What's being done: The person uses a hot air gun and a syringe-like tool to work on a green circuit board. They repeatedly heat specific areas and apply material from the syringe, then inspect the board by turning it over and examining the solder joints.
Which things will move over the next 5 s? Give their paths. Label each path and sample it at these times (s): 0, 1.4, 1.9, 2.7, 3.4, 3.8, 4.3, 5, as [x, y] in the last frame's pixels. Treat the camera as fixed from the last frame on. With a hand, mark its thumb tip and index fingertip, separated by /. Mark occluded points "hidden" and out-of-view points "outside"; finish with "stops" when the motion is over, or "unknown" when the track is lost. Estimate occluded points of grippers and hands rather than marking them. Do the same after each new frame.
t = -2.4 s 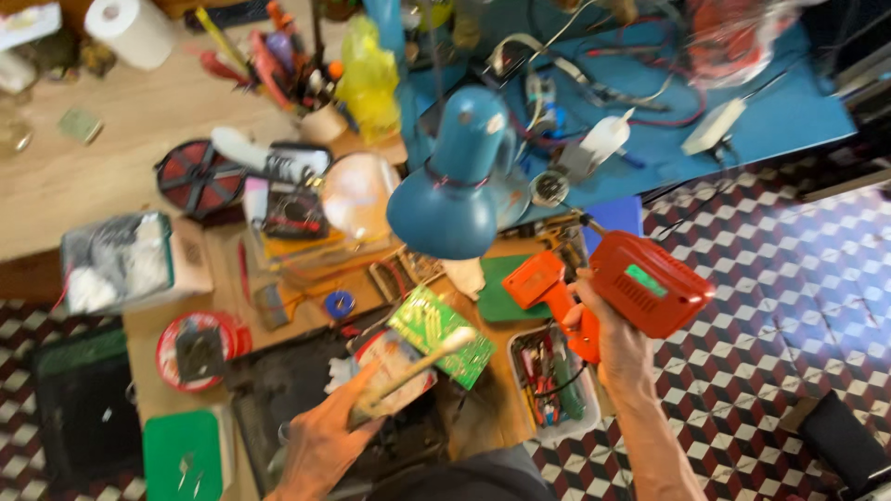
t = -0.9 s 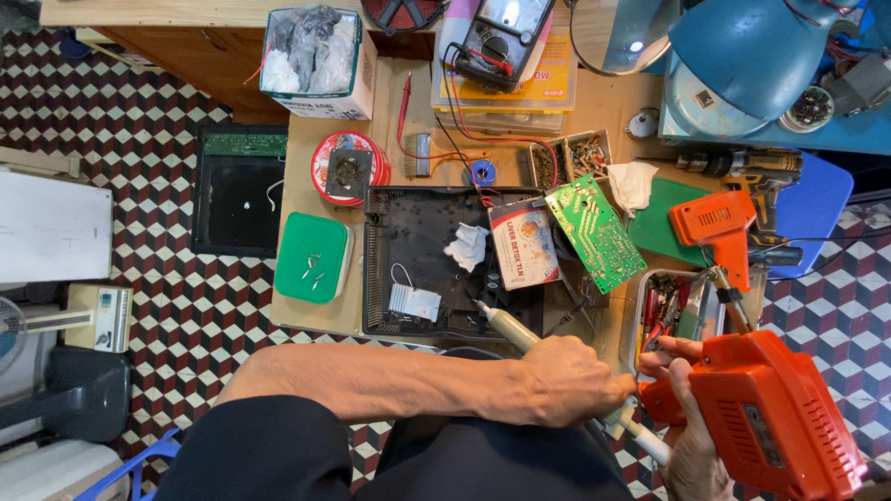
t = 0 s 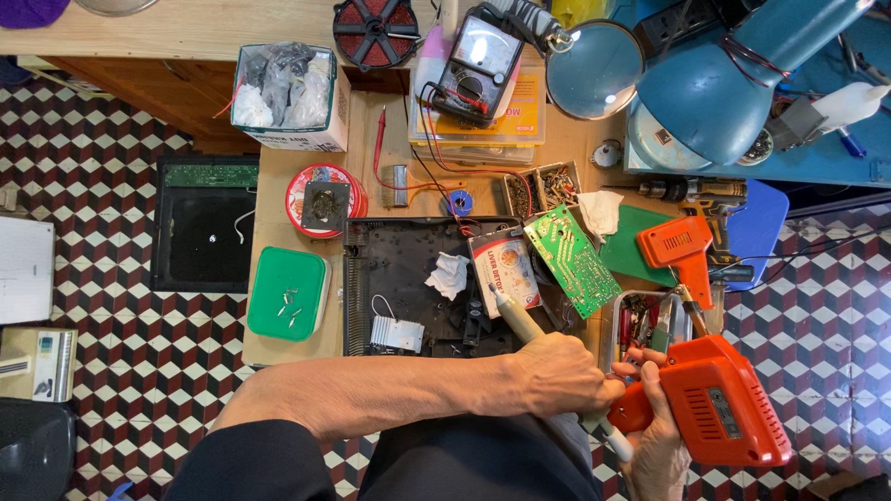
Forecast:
orange soldering gun: [710, 404] [674, 357] [687, 352] [687, 352] [652, 344] [659, 348] [696, 368] [652, 263]
beige desoldering pump: [560, 366] [456, 230] [451, 243] [422, 245] [364, 191] [450, 162] [474, 164] [476, 162]
left hand: [587, 391]/[589, 381] [435, 179]/[460, 183] [404, 197]/[443, 202] [382, 201]/[415, 203] [386, 179]/[393, 171] [471, 152]/[466, 138] [490, 139]/[485, 147] [496, 140]/[487, 135]
right hand: [652, 370]/[646, 355] [662, 374]/[703, 358] [534, 316]/[538, 287] [510, 283]/[496, 271] [655, 364]/[693, 355] [653, 385]/[689, 363] [681, 392]/[713, 370] [593, 284]/[595, 301]

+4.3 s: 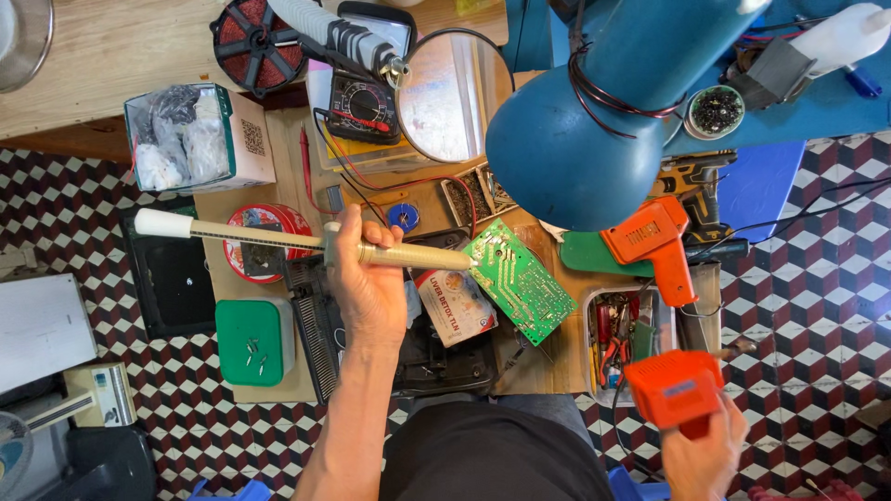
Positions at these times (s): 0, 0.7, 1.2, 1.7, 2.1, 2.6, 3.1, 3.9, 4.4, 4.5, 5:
orange soldering gun: [675, 390] [590, 306] [577, 298] [574, 297] stops
beige desoldering pump: [341, 246] [350, 236] [346, 238] [348, 238] [351, 237] stops
left hand: [350, 215]/[355, 216] [365, 207]/[364, 192] [365, 205]/[362, 216] [370, 206]/[365, 214] stops
right hand: [665, 408]/[701, 380] [538, 319]/[545, 336] [534, 311]/[538, 308] [531, 313]/[534, 311] [529, 314]/[533, 314] [530, 315]/[531, 315] stops

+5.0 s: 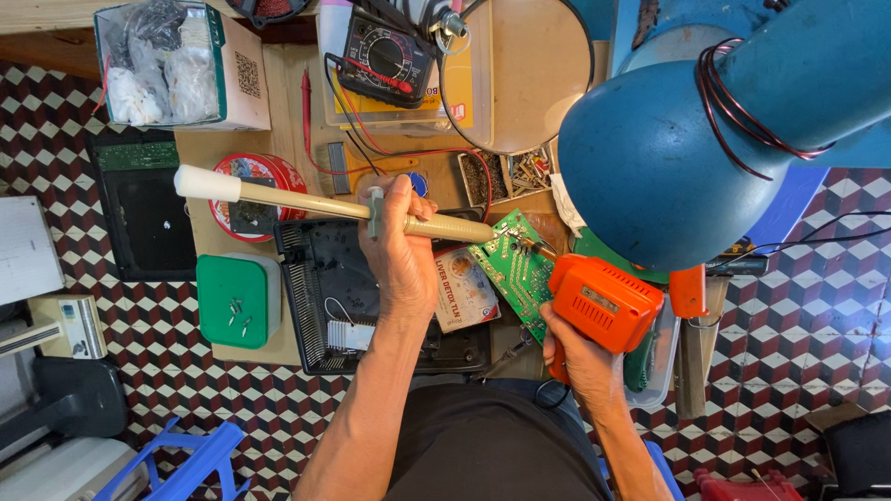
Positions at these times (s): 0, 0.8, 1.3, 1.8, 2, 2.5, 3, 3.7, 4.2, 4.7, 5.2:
orange soldering gun: [603, 305] [600, 305] [830, 311] [880, 253] [879, 248] [835, 290] [611, 300] [605, 299] stops
left hand: [403, 183]/[395, 192] [402, 185]/[396, 188] [399, 177]/[400, 187] [401, 181]/[399, 189] [400, 182]/[398, 188] [356, 195]/[381, 185] [380, 180]/[392, 183] [380, 180]/[393, 182] [388, 179]/[393, 184] stops
right hand: [547, 310]/[547, 311] [550, 310]/[548, 312] [751, 284]/[736, 279] [795, 226]/[788, 232] [791, 226]/[786, 233] [733, 261]/[727, 261] [556, 305]/[561, 298] [548, 305]/[551, 301] stops

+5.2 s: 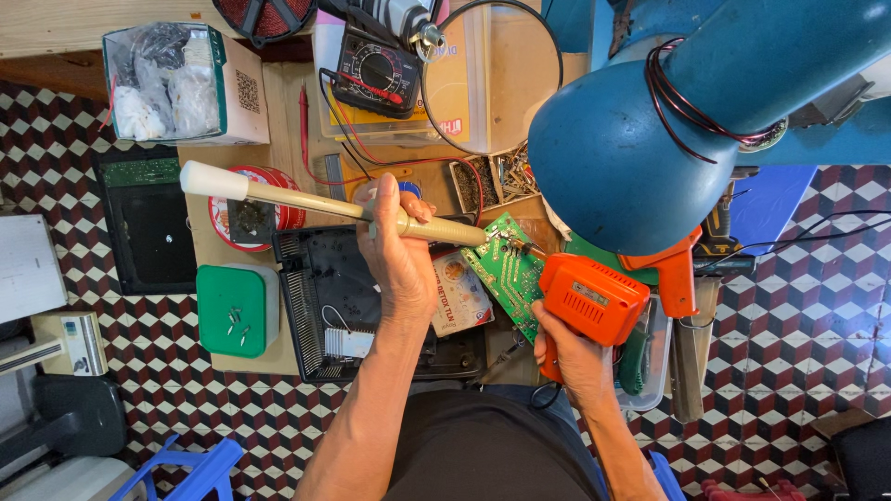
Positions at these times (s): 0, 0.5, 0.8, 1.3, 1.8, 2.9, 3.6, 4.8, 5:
orange soldering gun: [590, 301] [591, 301] [590, 299] [592, 298] [592, 300] [595, 298] [594, 299] [615, 318] [698, 395]
beige desoldering pump: [372, 214] [370, 213] [370, 213] [371, 212] [375, 210] [381, 209] [387, 205] [368, 183] [282, 215]
left hand: [385, 185]/[389, 189] [384, 184]/[387, 189] [384, 183]/[387, 188] [383, 184]/[387, 187] [390, 180]/[391, 185] [399, 177]/[395, 185] [411, 173]/[405, 184] [411, 154]/[397, 166] [311, 177]/[307, 191]
right hand: [539, 308]/[538, 308] [538, 307]/[539, 306] [537, 305]/[537, 305] [539, 306]/[541, 305] [540, 307]/[540, 304] [543, 307]/[543, 308] [543, 307]/[543, 308] [557, 321]/[559, 314] [629, 375]/[638, 359]

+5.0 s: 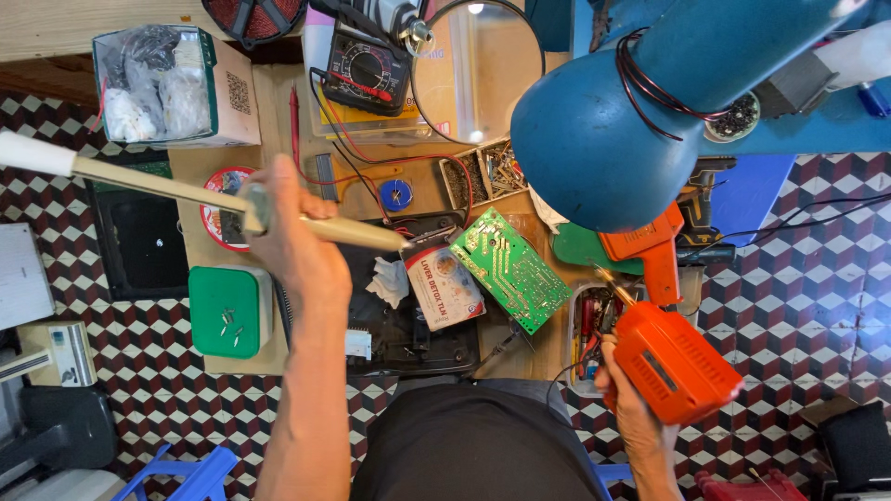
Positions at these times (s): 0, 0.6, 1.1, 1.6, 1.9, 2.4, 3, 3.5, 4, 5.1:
orange soldering gun: [674, 365] [619, 341] [611, 324] [605, 319] [604, 333] [614, 342] [632, 343] stops
beige desoldering pump: [253, 209] [308, 251] [329, 245] stops
green circuit board: [510, 270] [510, 270] [510, 270] [505, 262] [515, 258] [513, 262] [511, 272] [550, 304] [548, 304] [520, 260]
left hand: [281, 168]/[278, 183] [329, 253]/[294, 245] [426, 249]/[414, 235] [458, 242]/[458, 247] [465, 237]/[467, 239] [467, 239]/[472, 240] [471, 275]/[474, 255] [527, 262]/[532, 232] [515, 252]/[519, 233] [496, 233]/[494, 200]
right hand: [609, 352]/[617, 336] [614, 365]/[652, 358] [604, 362]/[643, 353] [606, 349]/[645, 339] [600, 364]/[638, 360] [598, 353]/[647, 336] [493, 311]/[542, 241] [577, 289]/[530, 275] [574, 281]/[521, 268] [504, 309]/[547, 239]

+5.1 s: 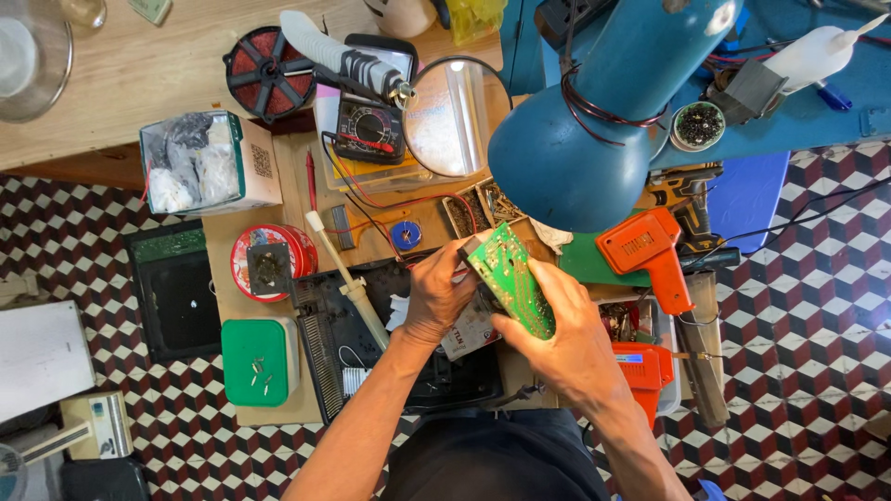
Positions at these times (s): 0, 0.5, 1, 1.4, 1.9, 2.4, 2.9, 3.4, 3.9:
green circuit board: [511, 281] [511, 271] [514, 269] [516, 269] [531, 262] [527, 260] [530, 262] stops
left hand: [491, 261]/[485, 232] [494, 250]/[479, 216] [499, 247]/[482, 214] [494, 243]/[487, 212] [484, 223]/[510, 228] [479, 224]/[504, 228] [485, 231]/[511, 234] [481, 226]/[498, 232] [485, 237]/[494, 233]
right hand: [500, 326]/[536, 263] [493, 317]/[533, 246] [497, 312]/[534, 244] [500, 313]/[542, 236] [540, 294]/[553, 239] [530, 296]/[539, 237] [540, 297]/[545, 235] stops

